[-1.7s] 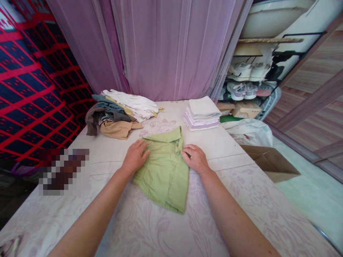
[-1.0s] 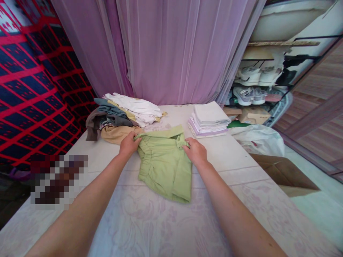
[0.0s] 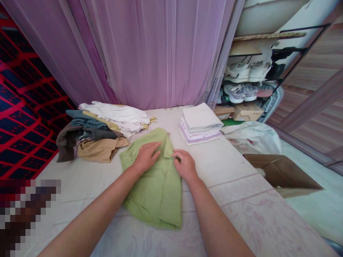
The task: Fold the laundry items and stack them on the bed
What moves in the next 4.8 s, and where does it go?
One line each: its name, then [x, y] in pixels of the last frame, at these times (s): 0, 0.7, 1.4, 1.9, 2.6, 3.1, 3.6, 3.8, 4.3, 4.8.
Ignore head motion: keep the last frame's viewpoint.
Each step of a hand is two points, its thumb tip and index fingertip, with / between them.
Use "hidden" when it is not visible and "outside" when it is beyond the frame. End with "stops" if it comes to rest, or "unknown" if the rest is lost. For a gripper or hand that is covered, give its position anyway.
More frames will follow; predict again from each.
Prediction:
light green shorts: [156, 182] [157, 183] [155, 186] [157, 188] [156, 189] [155, 185] stops
left hand: [157, 152]/[160, 143] [163, 157]/[165, 145] [172, 171]/[177, 162] [171, 171]/[177, 163] [172, 171]/[177, 160] [159, 159]/[166, 154] [164, 165]/[171, 158] [164, 165]/[172, 157] [164, 166]/[171, 160] [164, 166]/[171, 160]
right hand: [177, 160]/[170, 157] [177, 158]/[174, 151] [176, 149]/[175, 149] [177, 146]/[178, 147] [174, 151]/[173, 150] [173, 158]/[170, 157] [177, 149]/[176, 148] [174, 153]/[173, 154] [173, 152]/[171, 153] [170, 138]/[168, 138]

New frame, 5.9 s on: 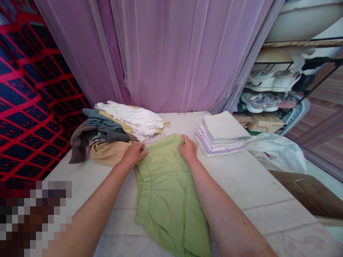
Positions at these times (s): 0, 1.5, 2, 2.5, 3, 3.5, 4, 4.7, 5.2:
light green shorts: [167, 189] [174, 195] [173, 196] [174, 198] [174, 199] [174, 198] stops
left hand: [146, 151]/[145, 148] [180, 159]/[185, 149] [184, 166]/[186, 153] [183, 167]/[188, 159] [182, 166]/[184, 155] [178, 163]/[177, 151] [178, 164]/[174, 152] [161, 158]/[162, 156] [159, 159]/[161, 157]

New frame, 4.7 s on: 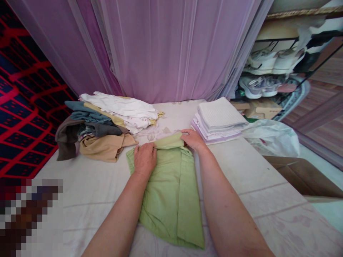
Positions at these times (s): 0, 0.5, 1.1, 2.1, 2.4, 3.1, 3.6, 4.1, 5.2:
left hand: [154, 150]/[156, 148] [153, 151]/[155, 149] [158, 153]/[161, 148] [156, 147]/[157, 146] [163, 152]/[164, 145] [176, 164]/[180, 153] [176, 166]/[181, 159] [172, 156]/[172, 145] [171, 156]/[169, 160]
right hand: [181, 137]/[179, 132] [179, 144]/[177, 133] [179, 144]/[178, 135] [193, 149]/[190, 149] [187, 148]/[189, 148] [188, 145]/[186, 147] [181, 146]/[179, 150] [173, 143]/[174, 150] [170, 140]/[171, 140]

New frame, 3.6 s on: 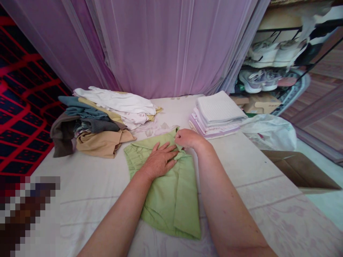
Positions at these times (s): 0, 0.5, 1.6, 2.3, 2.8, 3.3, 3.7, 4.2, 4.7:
light green shorts: [166, 183] [167, 182] [166, 184] [167, 186] [167, 185] [167, 185] [167, 184] [160, 179] [160, 180]
left hand: [175, 161]/[179, 154] [170, 152]/[171, 141] [169, 151]/[168, 155] [184, 169]/[182, 154] [173, 157]/[181, 154] [173, 163]/[182, 154] [173, 164]/[181, 151] [178, 178]/[182, 160] [150, 227]/[151, 191]
right hand: [179, 142]/[177, 145] [171, 139]/[172, 146] [168, 136]/[169, 136] [171, 133]/[170, 135] [172, 134]/[170, 136] [175, 133]/[173, 136] [189, 160]/[186, 151] [183, 167]/[179, 155] [186, 172]/[183, 157]

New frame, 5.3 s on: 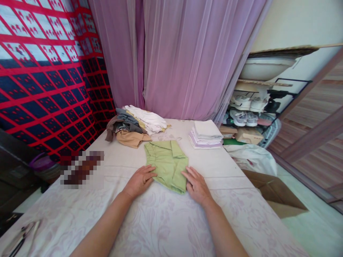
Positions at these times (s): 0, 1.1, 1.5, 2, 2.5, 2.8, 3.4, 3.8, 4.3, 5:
light green shorts: [168, 164] [164, 164] [164, 165] [163, 161] [164, 160] [164, 159] stops
left hand: [151, 179]/[157, 176] [150, 178]/[149, 183] [154, 179]/[152, 180] [151, 178]/[149, 175] [150, 168]/[146, 170] [151, 163]/[147, 162] [174, 181]/[173, 168] [178, 180]/[175, 166] [167, 164]/[166, 163] [174, 173]/[174, 164]
right hand: [190, 184]/[181, 173] [179, 191]/[171, 186] [179, 188]/[172, 185] [180, 172]/[182, 179] [182, 170]/[183, 176] [182, 169]/[184, 174] [186, 168]/[187, 167] [188, 168]/[187, 162] [183, 168]/[183, 170] [186, 170]/[185, 172]

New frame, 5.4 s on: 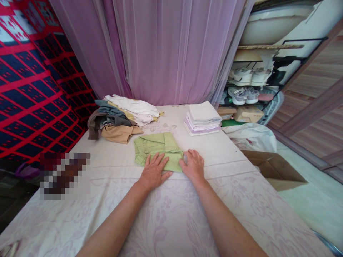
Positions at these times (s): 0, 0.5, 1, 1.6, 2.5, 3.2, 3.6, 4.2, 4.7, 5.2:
light green shorts: [158, 151] [158, 150] [157, 156] [156, 150] [156, 150] [159, 136] [164, 158] [162, 158] [163, 159] [168, 159]
left hand: [171, 173]/[168, 158] [165, 167]/[169, 158] [166, 173]/[169, 171] [144, 147]/[142, 151] [145, 148]/[142, 145] [163, 142]/[165, 128] [161, 189]/[163, 173] [154, 176]/[158, 175] [156, 181]/[161, 179] [161, 186]/[166, 176]
right hand: [182, 159]/[183, 153] [187, 166]/[176, 154] [180, 171]/[170, 166] [172, 144]/[174, 147] [170, 146]/[173, 145] [169, 139]/[161, 136] [179, 178]/[172, 165] [179, 176]/[176, 163] [183, 177]/[177, 167] [185, 171]/[183, 172]

